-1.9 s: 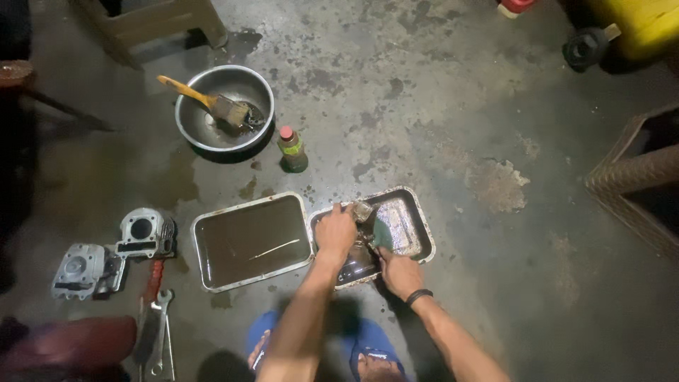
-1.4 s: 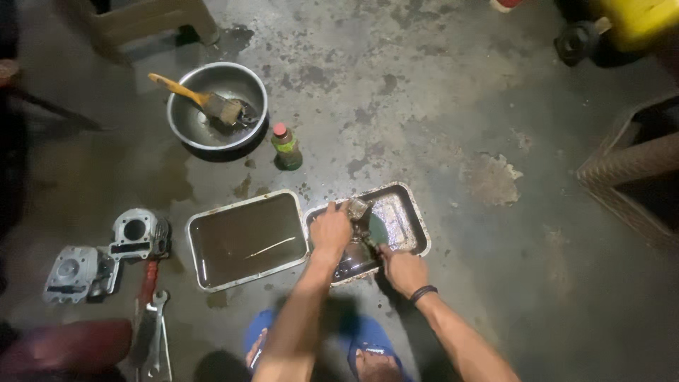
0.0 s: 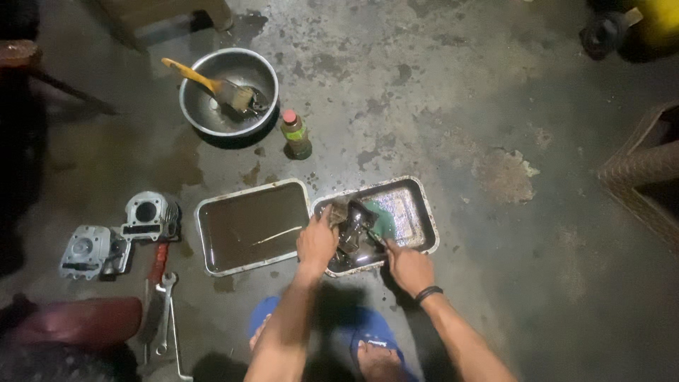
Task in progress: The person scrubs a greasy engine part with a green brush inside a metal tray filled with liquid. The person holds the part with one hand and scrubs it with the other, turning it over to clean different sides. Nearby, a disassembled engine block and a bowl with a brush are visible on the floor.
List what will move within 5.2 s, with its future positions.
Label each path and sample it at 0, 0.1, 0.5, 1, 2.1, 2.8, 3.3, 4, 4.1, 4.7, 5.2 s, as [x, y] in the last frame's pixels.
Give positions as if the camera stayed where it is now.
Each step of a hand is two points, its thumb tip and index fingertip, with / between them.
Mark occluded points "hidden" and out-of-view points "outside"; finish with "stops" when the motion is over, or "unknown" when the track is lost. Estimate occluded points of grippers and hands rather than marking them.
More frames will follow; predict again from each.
small scrubbing brush: [375, 236] [370, 244] [366, 233] [367, 243] [364, 250] [357, 249] [369, 241] [373, 244] [380, 235] [361, 245] [368, 241]
left hand: [333, 228]/[329, 207] [334, 230]/[326, 211] [342, 235]/[325, 228] [346, 248]/[328, 243] stops
right hand: [392, 255]/[389, 247] [384, 262]/[381, 253] [381, 258]/[379, 249] [374, 262]/[372, 255] [374, 266]/[371, 262] [367, 266]/[363, 259] [374, 256]/[370, 252] [379, 259]/[384, 262] [386, 257]/[394, 263] [370, 261]/[369, 256] [373, 258]/[370, 248]

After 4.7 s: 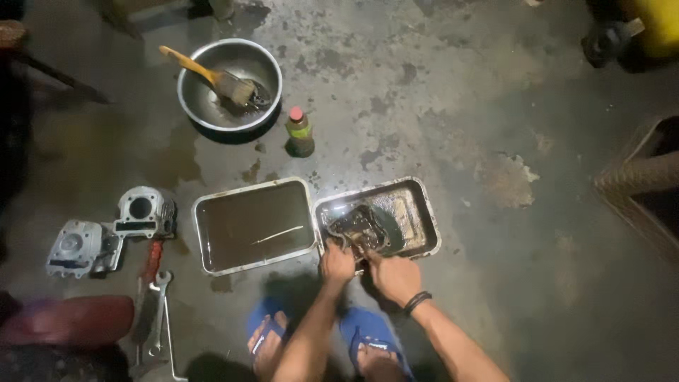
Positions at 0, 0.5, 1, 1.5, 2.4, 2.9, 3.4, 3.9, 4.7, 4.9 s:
right hand: [372, 263]/[370, 258] [375, 261]/[370, 250] [375, 267]/[371, 257] [378, 269]/[373, 260] [377, 262]/[374, 251] [370, 264]/[368, 256] [380, 256]/[376, 247] [369, 258]/[367, 249] [378, 255]/[374, 244] [379, 252]/[379, 239]

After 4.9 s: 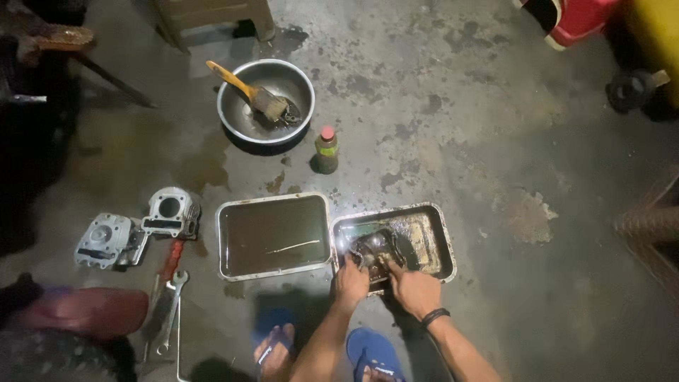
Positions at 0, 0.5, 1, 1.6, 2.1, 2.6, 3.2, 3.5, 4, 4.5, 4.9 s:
small scrubbing brush: [383, 258] [377, 261] [381, 257] [373, 258] [379, 269] [378, 258] [381, 255] [388, 263] [397, 257] [414, 259] [412, 264]
left hand: [363, 268]/[347, 253] [363, 267]/[350, 252] [363, 260]/[352, 256] [361, 266]/[354, 259] [364, 267]/[352, 257] [362, 267]/[345, 251] [361, 268]/[353, 260] [361, 268]/[352, 260] [363, 262]/[345, 250] [366, 265]/[355, 275] [355, 245]/[353, 247]
right hand: [393, 275]/[392, 262] [388, 279]/[390, 265] [385, 273]/[385, 260] [386, 275]/[382, 259] [389, 283]/[387, 265] [385, 273]/[384, 261] [395, 274]/[396, 260] [398, 277]/[396, 263] [407, 277]/[408, 267] [422, 280]/[423, 281] [423, 290]/[422, 286]

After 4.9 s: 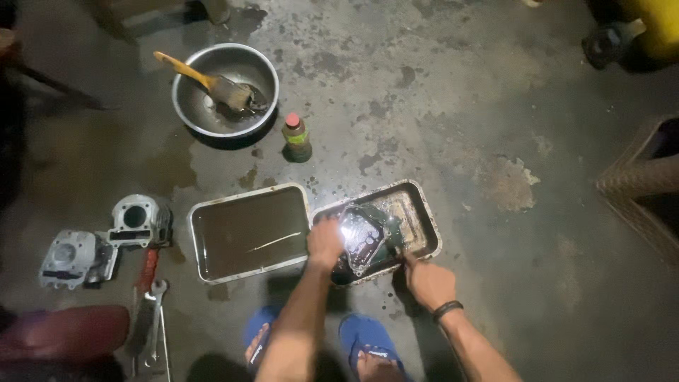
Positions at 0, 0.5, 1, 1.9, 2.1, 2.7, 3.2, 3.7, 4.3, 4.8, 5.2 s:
small scrubbing brush: [397, 247] [404, 249] [371, 259] [372, 253] [371, 256] [372, 246] [371, 241] [374, 240] [371, 243] [374, 239] [367, 256]
left hand: [338, 233]/[336, 235] [351, 248]/[330, 226] [345, 246]/[332, 242] [349, 251]/[336, 241] [348, 251]/[336, 240] [350, 249]/[343, 256] [345, 248]/[339, 255] [344, 246]/[338, 252] [344, 250]/[340, 258] [347, 249]/[343, 257] [347, 253]/[345, 262]
right hand: [409, 272]/[408, 268] [416, 266]/[416, 254] [382, 282]/[379, 263] [377, 271]/[375, 262] [378, 274]/[376, 270] [379, 265]/[376, 255] [381, 262]/[377, 252] [387, 261]/[384, 249] [380, 265]/[384, 264] [388, 261]/[387, 256] [380, 275]/[373, 265]

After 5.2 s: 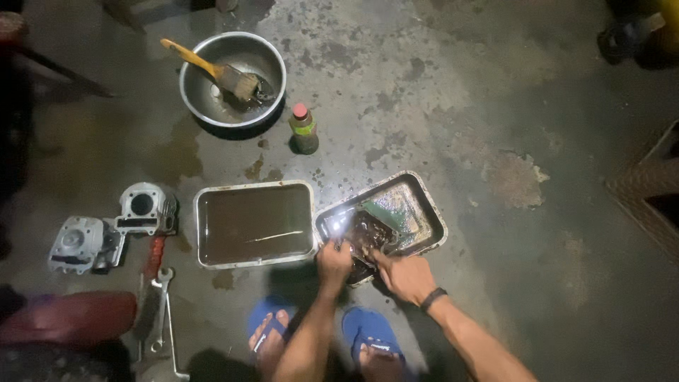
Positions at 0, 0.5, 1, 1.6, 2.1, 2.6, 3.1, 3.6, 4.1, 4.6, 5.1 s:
greasy metal engine cover: [365, 237] [364, 237] [368, 236] [373, 236] [357, 226] stops
small scrubbing brush: [370, 250] [366, 254] [376, 255] [395, 229] [395, 240] [376, 250] [370, 245] [372, 246] [371, 251] [375, 246] [381, 231]
left hand: [350, 247]/[348, 256] [348, 242]/[344, 253] [350, 243]/[342, 230] [372, 245]/[344, 233] [350, 232]/[338, 201] [353, 231]/[349, 199] [367, 231]/[346, 200] [362, 235]/[347, 197] [354, 236]/[343, 202] [386, 233]/[345, 201] [361, 245]/[346, 200]
right hand: [383, 270]/[377, 259] [386, 277]/[378, 267] [380, 266]/[391, 290] [415, 249]/[412, 240] [411, 258]/[409, 246] [389, 271]/[388, 259] [375, 268]/[371, 260] [376, 271]/[375, 253] [377, 279]/[374, 260] [380, 273]/[378, 252] [396, 262]/[390, 241]

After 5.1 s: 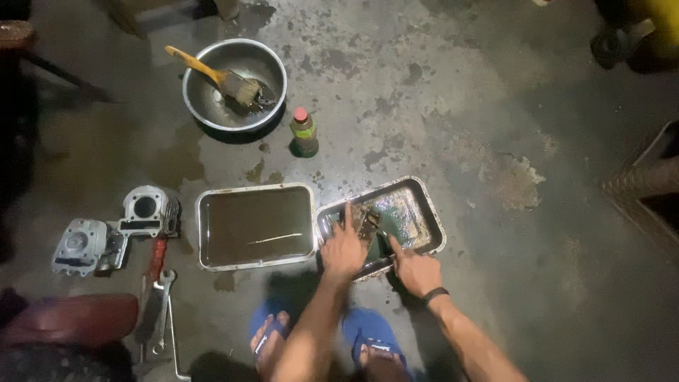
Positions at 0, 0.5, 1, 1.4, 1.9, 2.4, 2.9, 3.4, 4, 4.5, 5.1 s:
small scrubbing brush: [382, 231] [393, 233] [389, 230] [393, 233] [395, 231] [392, 228] [388, 239] [386, 239] [374, 250] stops
left hand: [362, 244]/[347, 201] [366, 246]/[353, 203] [363, 247]/[355, 205] [362, 247]/[353, 203] [363, 244]/[355, 204] [364, 246]/[357, 205] [364, 243]/[357, 202] [362, 241]/[354, 202] [357, 223]/[337, 202] [354, 219]/[336, 201] [344, 223]/[330, 205]
right hand: [397, 262]/[391, 241] [424, 256]/[408, 239] [420, 249]/[403, 235] [424, 253]/[406, 238] [430, 255]/[411, 236] [418, 246]/[402, 231] [420, 261]/[403, 246] [410, 261]/[397, 245] [393, 273]/[387, 257] [387, 266]/[386, 258] [384, 264]/[377, 253]

